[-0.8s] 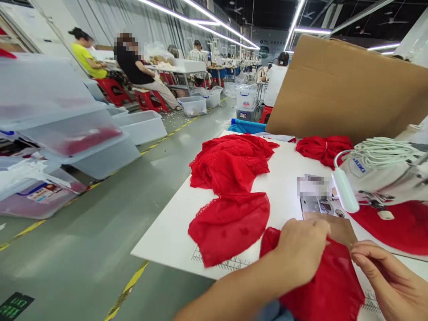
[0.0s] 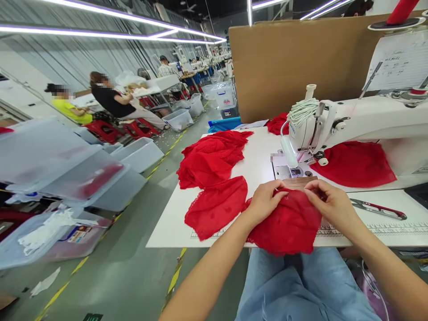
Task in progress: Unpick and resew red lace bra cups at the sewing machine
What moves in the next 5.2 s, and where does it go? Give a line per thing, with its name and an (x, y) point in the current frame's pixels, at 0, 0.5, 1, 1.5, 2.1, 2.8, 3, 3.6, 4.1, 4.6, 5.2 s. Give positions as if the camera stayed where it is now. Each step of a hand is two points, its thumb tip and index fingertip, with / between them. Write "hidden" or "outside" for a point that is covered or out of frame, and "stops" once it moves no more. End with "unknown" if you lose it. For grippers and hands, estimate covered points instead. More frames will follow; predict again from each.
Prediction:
red lace bra piece with two joined cups: (262, 226) (257, 220) (257, 192) (252, 175) (253, 176) (253, 174) (254, 174) (252, 174) (252, 173) (253, 172) (253, 176)
left hand: (286, 192)/(288, 193) (270, 194)/(267, 202) (271, 162)/(273, 163) (285, 182)/(285, 174) (281, 178)/(285, 181) (279, 178)/(287, 180) (280, 178)/(289, 179) (276, 178)/(287, 176) (276, 177)/(288, 176) (281, 177)/(290, 177) (286, 189)/(287, 190)
right hand: (302, 192)/(301, 192) (312, 201)/(311, 202) (308, 191)/(307, 194) (303, 191)/(293, 188) (305, 196)/(294, 193) (305, 195)/(295, 194) (304, 195)/(297, 196) (293, 200)/(295, 193) (292, 200)/(294, 191) (304, 200)/(305, 203) (310, 204)/(306, 208)

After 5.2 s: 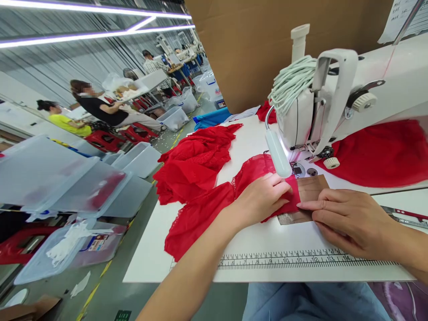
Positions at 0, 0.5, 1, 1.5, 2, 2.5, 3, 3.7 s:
red lace bra piece with two joined cups: (241, 184) (239, 186) (238, 189) (240, 194) stops
left hand: (285, 197)/(287, 197) (290, 204)/(288, 204) (292, 207)/(290, 209) (289, 200)/(292, 206) (296, 203)/(295, 206) (296, 207)/(296, 209) (297, 208)/(293, 211) (298, 209)/(293, 214)
right hand: (317, 220)/(312, 223) (322, 217)/(317, 220) (321, 217)/(319, 222) (322, 214)/(321, 221) (319, 219)/(318, 223) (320, 212)/(319, 217) (321, 215)/(321, 222) (322, 222)/(323, 228)

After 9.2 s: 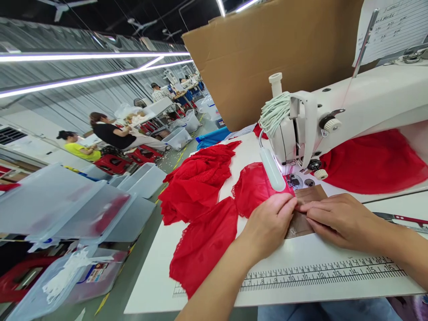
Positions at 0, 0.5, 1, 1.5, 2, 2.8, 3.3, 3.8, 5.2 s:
red lace bra piece with two joined cups: (241, 198) (240, 198) (239, 198) (239, 197) (239, 197) (238, 196) (235, 195) (219, 208) (240, 221)
left hand: (289, 212)/(298, 200) (286, 218)/(296, 203) (283, 212)/(295, 195) (282, 210)/(295, 194) (283, 207)/(292, 192) (282, 204)/(288, 188) (276, 203)/(278, 190) (253, 195)/(259, 196) (282, 205)/(292, 199)

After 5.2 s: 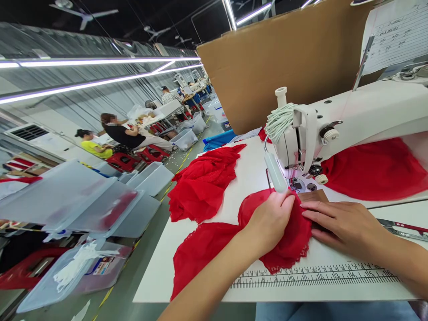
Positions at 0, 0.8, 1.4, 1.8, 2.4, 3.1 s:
left hand: (284, 208)/(294, 202) (290, 216)/(297, 202) (283, 202)/(292, 192) (286, 204)/(291, 196) (280, 201)/(289, 190) (279, 198)/(287, 190)
right hand: (311, 223)/(302, 215) (311, 224)/(306, 220) (308, 214)/(299, 209) (311, 216)/(301, 211) (308, 211)/(300, 207) (311, 211)/(297, 206)

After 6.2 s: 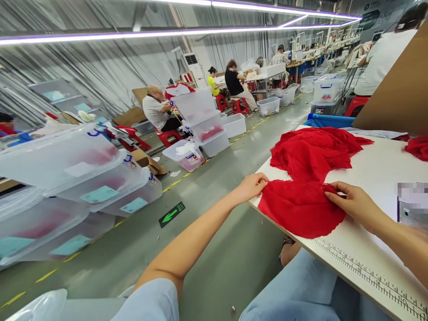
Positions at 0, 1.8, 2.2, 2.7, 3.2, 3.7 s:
red lace bra piece with two joined cups: (301, 208) (358, 230) (313, 219) (310, 218) (325, 227) (300, 210)
left hand: (266, 183)/(269, 185) (284, 195)/(280, 194) (305, 196)/(307, 193) (305, 179)/(302, 188) (323, 210)/(322, 207) (288, 182)/(291, 177)

